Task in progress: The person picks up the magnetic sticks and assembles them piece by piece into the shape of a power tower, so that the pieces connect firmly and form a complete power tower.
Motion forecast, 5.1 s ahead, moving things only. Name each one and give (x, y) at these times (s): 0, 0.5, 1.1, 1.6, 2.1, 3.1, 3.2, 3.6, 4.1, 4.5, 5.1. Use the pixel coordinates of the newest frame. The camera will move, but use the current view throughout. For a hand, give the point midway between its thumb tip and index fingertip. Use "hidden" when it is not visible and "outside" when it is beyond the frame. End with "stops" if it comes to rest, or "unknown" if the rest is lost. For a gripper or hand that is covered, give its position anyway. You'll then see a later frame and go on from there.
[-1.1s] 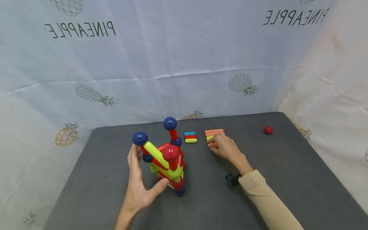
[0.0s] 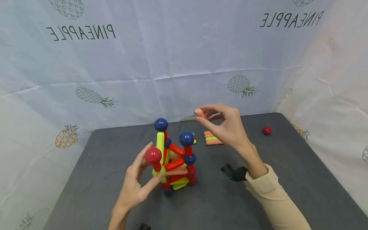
magnetic stick and ball tower: (174, 164) (171, 164) (172, 166) (172, 166) (162, 160) (172, 165) (176, 165) (180, 162) (180, 165) (179, 164) (179, 162)
long lime magnetic stick: (160, 146) (159, 147) (159, 141) (159, 143) (154, 138) (169, 142) (173, 145) (182, 144) stops
long peach magnetic stick: (200, 114) (156, 126) (162, 153) (163, 156) (154, 153) (155, 150) (158, 149) (167, 144) (169, 136) (168, 140) (169, 141)
long peach magnetic stick: (214, 142) (214, 142) (214, 142) (214, 142) (214, 142) (212, 142) (208, 132) hidden (164, 152) (168, 157) (176, 159)
left hand: (155, 161) (153, 161) (151, 160) (151, 163) (136, 155) (159, 162) (160, 163) (163, 163) (156, 155) (153, 157) (166, 161)
right hand: (198, 117) (156, 131) (161, 156) (163, 154) (200, 127) (208, 142) (206, 132) (189, 115) (168, 155) (169, 160) (185, 122)

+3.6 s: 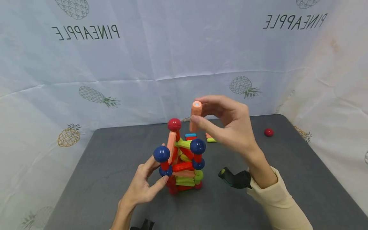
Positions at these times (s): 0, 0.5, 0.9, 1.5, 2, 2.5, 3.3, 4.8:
magnetic stick and ball tower: (182, 162) (182, 165) (182, 164) (182, 162) (179, 163) (160, 165) (159, 165) (159, 170)
long lime magnetic stick: (184, 144) (188, 143) (187, 143) (185, 143) (181, 144) (163, 146) (161, 146) hidden
long peach magnetic stick: (171, 143) (174, 135) (173, 138) (173, 140) (169, 141) (150, 146) (149, 146) (149, 140)
long peach magnetic stick: (195, 116) (174, 150) (175, 154) (181, 157) (177, 159) (157, 163) (155, 163) (145, 163)
short lime magnetic stick: hidden hidden hidden hidden hidden (192, 142) (198, 150) (149, 153)
left hand: (165, 163) (158, 155) (156, 156) (168, 161) (166, 168) (148, 170) stops
right hand: (193, 114) (171, 155) (171, 160) (188, 122) (191, 145) (191, 146) (197, 153) (143, 161)

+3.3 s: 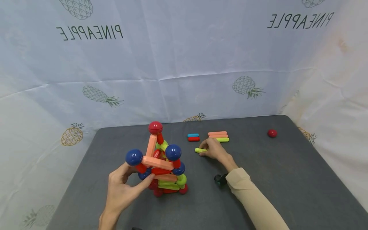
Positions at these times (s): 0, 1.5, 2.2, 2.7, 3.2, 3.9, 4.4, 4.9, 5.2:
magnetic stick and ball tower: (161, 165) (161, 170) (160, 171) (154, 162) (153, 162) (164, 163) stops
long lime magnetic stick: (164, 146) hidden hidden (162, 146) (162, 147) (165, 157) (161, 156) (160, 157) (157, 158)
long peach magnetic stick: (151, 146) (152, 140) (153, 139) (149, 138) (149, 139) (162, 143) hidden hidden hidden
long peach magnetic stick: (158, 163) (148, 163) (145, 161) (143, 160) (143, 160) (150, 147) (149, 148) (150, 137) (150, 138)
short lime magnetic stick: (201, 150) (151, 154) (150, 152) (139, 149) (139, 148) (144, 144) (144, 138) stops
short red magnetic stick: (194, 139) (194, 139) (194, 139) (194, 139) (191, 139) (194, 127) (158, 140) (154, 148) (151, 151)
left hand: (149, 170) (148, 169) (145, 168) (134, 158) (146, 158) (156, 163) (152, 168) stops
right hand: (199, 153) (146, 161) (147, 159) (186, 127) (191, 144) (188, 131) (155, 144) (152, 153) (149, 155)

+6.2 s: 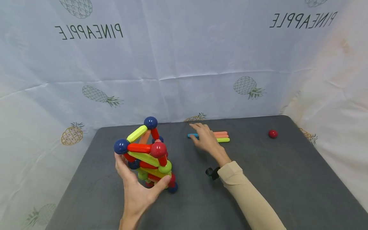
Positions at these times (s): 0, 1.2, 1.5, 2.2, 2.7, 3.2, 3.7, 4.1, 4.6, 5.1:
magnetic stick and ball tower: (151, 160) (174, 160) (175, 160) (181, 162) (181, 162) (181, 160) stops
long lime magnetic stick: (144, 158) (163, 146) (164, 143) (174, 138) (173, 139) (173, 138) (173, 139) (174, 137) stops
long peach magnetic stick: (144, 137) (175, 157) (175, 156) (179, 158) (180, 159) stops
long peach magnetic stick: hidden (175, 142) (177, 141) hidden hidden (184, 141) (184, 141) (185, 140) stops
short lime magnetic stick: (137, 134) (174, 132) (177, 130) (183, 130) (184, 129) (187, 133) stops
short red magnetic stick: (139, 148) (159, 140) (161, 136) (168, 137) (168, 137) (169, 136) stops
short blue magnetic stick: (193, 135) (196, 120) (189, 119) (179, 151) (179, 150) (180, 148) stops
long lime magnetic stick: (223, 140) (223, 140) (223, 140) (223, 140) (223, 140) (223, 140) (216, 140) (217, 143) (206, 110) (182, 107)
left hand: (140, 161) (166, 166) (168, 163) (173, 163) (173, 165) (175, 165) (175, 164) stops
right hand: (189, 131) (193, 123) (185, 125) (174, 156) (180, 143) (212, 126) (216, 142) (216, 145) (202, 111) (181, 103)

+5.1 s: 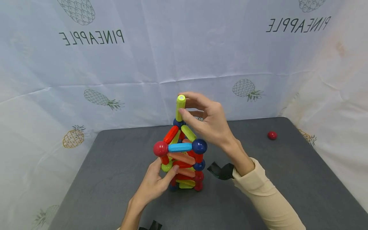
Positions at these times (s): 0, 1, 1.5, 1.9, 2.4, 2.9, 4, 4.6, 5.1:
long peach magnetic stick: (214, 139) (214, 139) (214, 139) (216, 145) (213, 137) (205, 118) (188, 125) (189, 125) (189, 120)
left hand: (177, 165) (178, 163) (177, 164) (177, 163) (178, 163) (178, 163) (174, 161) (174, 150) (176, 148)
right hand: (180, 105) (205, 116) (214, 141) (214, 146) (212, 138) (204, 115) (203, 112) (213, 131) (216, 142)

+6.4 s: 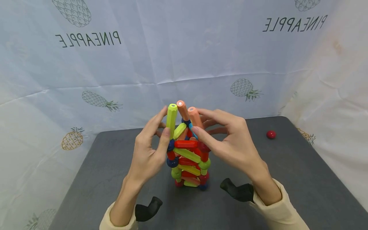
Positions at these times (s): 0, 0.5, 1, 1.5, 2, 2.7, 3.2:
long lime magnetic stick: (187, 155) (187, 154) (190, 155) (195, 155) stops
long lime magnetic stick: (171, 121) (174, 120) (173, 123) (177, 124) stops
long peach magnetic stick: hidden (188, 119) (191, 123) (195, 121) (201, 114) (199, 118) (199, 123)
red magnetic ball: (270, 134) (270, 134) (270, 134) (270, 136) (270, 137) (235, 97) (188, 94)
left hand: (168, 121) (176, 120) (178, 141) (181, 142) (184, 143) stops
right hand: (193, 123) (188, 121) (206, 112) (261, 115) (268, 138) (235, 97) (185, 96)

